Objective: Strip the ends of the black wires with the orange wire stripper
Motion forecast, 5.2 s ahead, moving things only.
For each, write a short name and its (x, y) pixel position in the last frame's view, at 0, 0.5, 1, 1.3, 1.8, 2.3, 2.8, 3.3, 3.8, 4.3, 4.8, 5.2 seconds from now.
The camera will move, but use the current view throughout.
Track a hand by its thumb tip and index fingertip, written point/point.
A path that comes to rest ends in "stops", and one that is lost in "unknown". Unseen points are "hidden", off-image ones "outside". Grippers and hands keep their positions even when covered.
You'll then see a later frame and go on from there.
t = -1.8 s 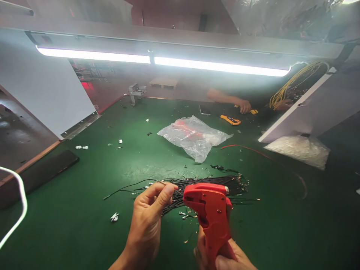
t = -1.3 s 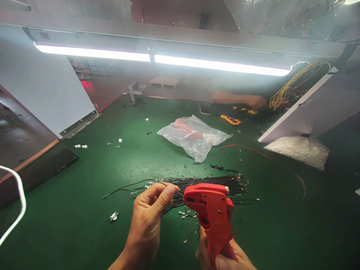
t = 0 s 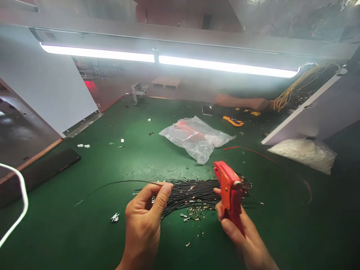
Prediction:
single black wire: (127, 181) (128, 183) (146, 202) (157, 204) (168, 239) (160, 238) (158, 233) (161, 232) (156, 216) (140, 201) (137, 209) (142, 227)
left hand: (169, 186)/(169, 192) (179, 194)/(183, 200) (196, 212)/(204, 208) (200, 219)/(210, 216) (207, 231)/(218, 232) (205, 226)/(215, 231) (204, 224)/(216, 227) (203, 223)/(215, 225) (191, 210)/(196, 212) (179, 189)/(179, 199) (172, 192)/(178, 195) (173, 202)/(181, 202)
right hand: (224, 216)/(216, 197) (202, 249)/(199, 225) (221, 217)/(219, 200) (219, 218)/(214, 220) (211, 216)/(209, 221) (209, 214)/(211, 222) (208, 210)/(211, 216) (210, 210)/(211, 211) (212, 199)/(211, 209) (192, 248)/(200, 235) (214, 261)/(206, 221) (251, 223)/(229, 204)

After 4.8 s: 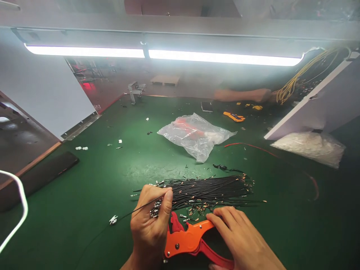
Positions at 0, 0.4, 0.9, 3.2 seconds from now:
single black wire: (129, 214) (134, 233) (139, 239) (144, 253)
left hand: (168, 194)/(173, 197) (168, 205)/(176, 205) (173, 211)/(181, 213) (174, 219)/(183, 223)
right hand: (214, 262)/(205, 221) (252, 225)/(228, 205) outside/(198, 233) (201, 248)/(189, 240)

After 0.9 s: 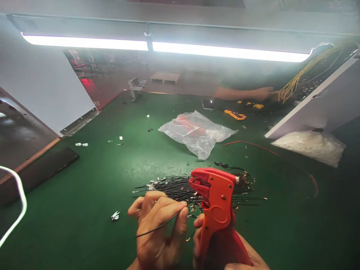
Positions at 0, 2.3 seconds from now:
single black wire: (143, 234) (149, 248)
left hand: (177, 207)/(186, 209) (178, 215)/(188, 219)
right hand: outside/(202, 228) (205, 244)/(192, 235)

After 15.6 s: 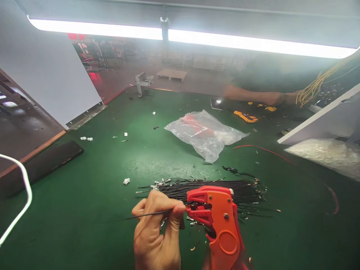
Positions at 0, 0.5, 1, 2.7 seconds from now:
single black wire: (141, 216) (142, 224) (143, 227) (164, 241)
left hand: (185, 204)/(185, 218) (181, 205)/(187, 218) (184, 214)/(188, 219) (198, 212)/(204, 224)

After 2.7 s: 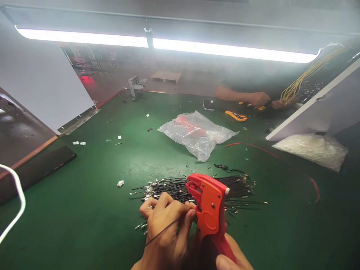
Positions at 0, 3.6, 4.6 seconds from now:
single black wire: (155, 237) (152, 207) (140, 213)
left hand: (187, 208)/(193, 218) (180, 200)/(183, 216) (187, 208)/(184, 219)

